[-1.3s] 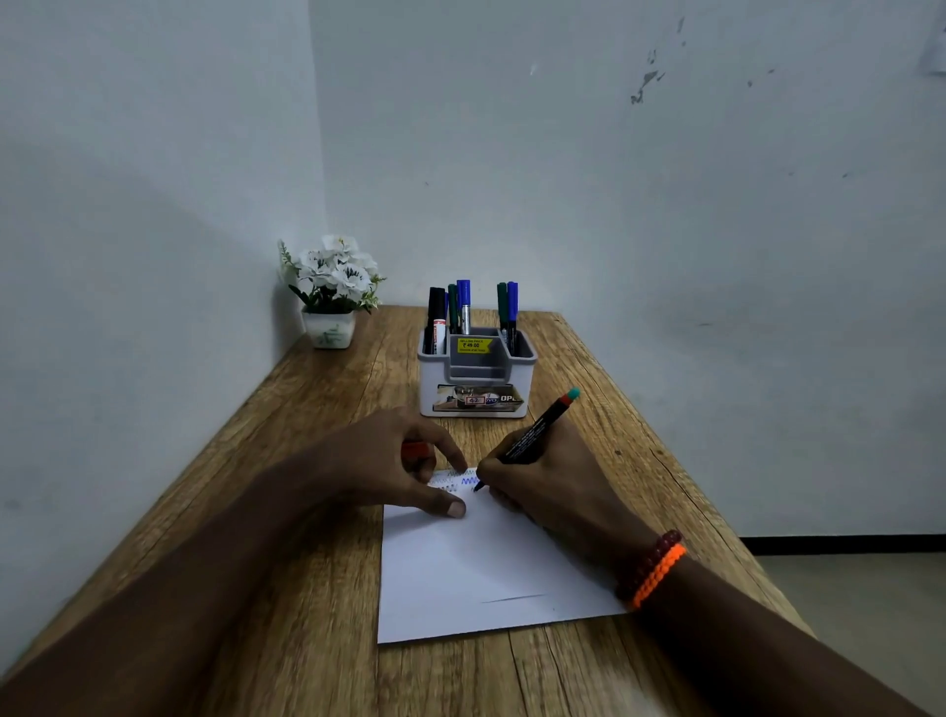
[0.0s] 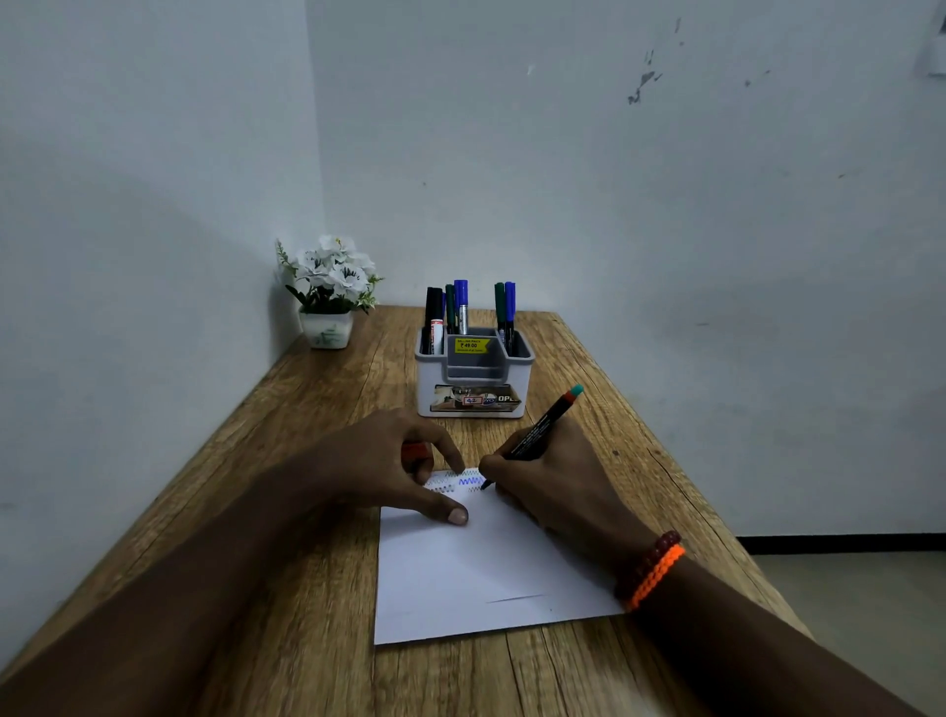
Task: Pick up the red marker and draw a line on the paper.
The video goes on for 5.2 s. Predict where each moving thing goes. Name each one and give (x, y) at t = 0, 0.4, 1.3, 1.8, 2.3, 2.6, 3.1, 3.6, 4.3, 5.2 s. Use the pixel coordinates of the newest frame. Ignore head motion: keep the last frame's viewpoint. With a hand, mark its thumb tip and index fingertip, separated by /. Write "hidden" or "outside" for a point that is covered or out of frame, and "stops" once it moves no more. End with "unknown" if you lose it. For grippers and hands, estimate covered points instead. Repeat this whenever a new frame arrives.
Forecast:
red marker with black barrel and teal end: (532, 438) (535, 436) (539, 435) (542, 435) (546, 434) (549, 433) (550, 432) (555, 431) (558, 432) (564, 427)
right hand: (486, 462)/(500, 460) (486, 460)/(501, 459) (486, 458)/(507, 452) (489, 458)/(514, 451) (493, 453)/(516, 451) (494, 452)/(523, 442) (497, 452)/(523, 452) (503, 449)/(526, 451) (506, 449)/(532, 451) (510, 445)/(536, 451)

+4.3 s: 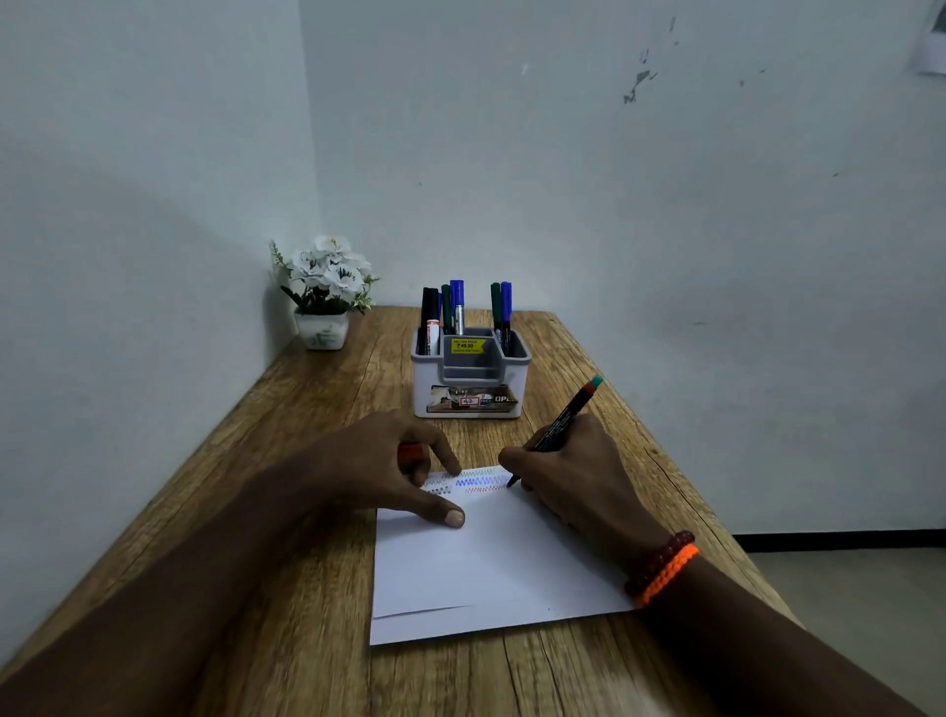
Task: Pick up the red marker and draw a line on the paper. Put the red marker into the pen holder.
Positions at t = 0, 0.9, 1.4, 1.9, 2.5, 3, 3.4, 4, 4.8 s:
red marker with black barrel and teal end: (554, 432) (561, 427) (580, 406) (570, 410) (565, 408) (544, 411) (538, 415) (525, 412) (495, 422)
red marker cap: (411, 452) (410, 452) (405, 419) (423, 400) (458, 408) (469, 417) (468, 418) (458, 415) (502, 359)
left hand: (467, 503)/(460, 467) (464, 506)/(459, 470) (453, 430)/(456, 416) (442, 392)/(463, 379) (447, 406)/(452, 398) (467, 429)/(469, 408) (468, 427)/(468, 409) (456, 423)/(461, 405) (440, 406)/(430, 423)
right hand: (502, 449)/(529, 451) (506, 446)/(533, 451) (529, 414)/(528, 425) (532, 402)/(514, 417) (541, 403)/(530, 411) (511, 410)/(508, 413) (500, 416)/(500, 415) (508, 405)/(510, 391) (494, 407)/(509, 328)

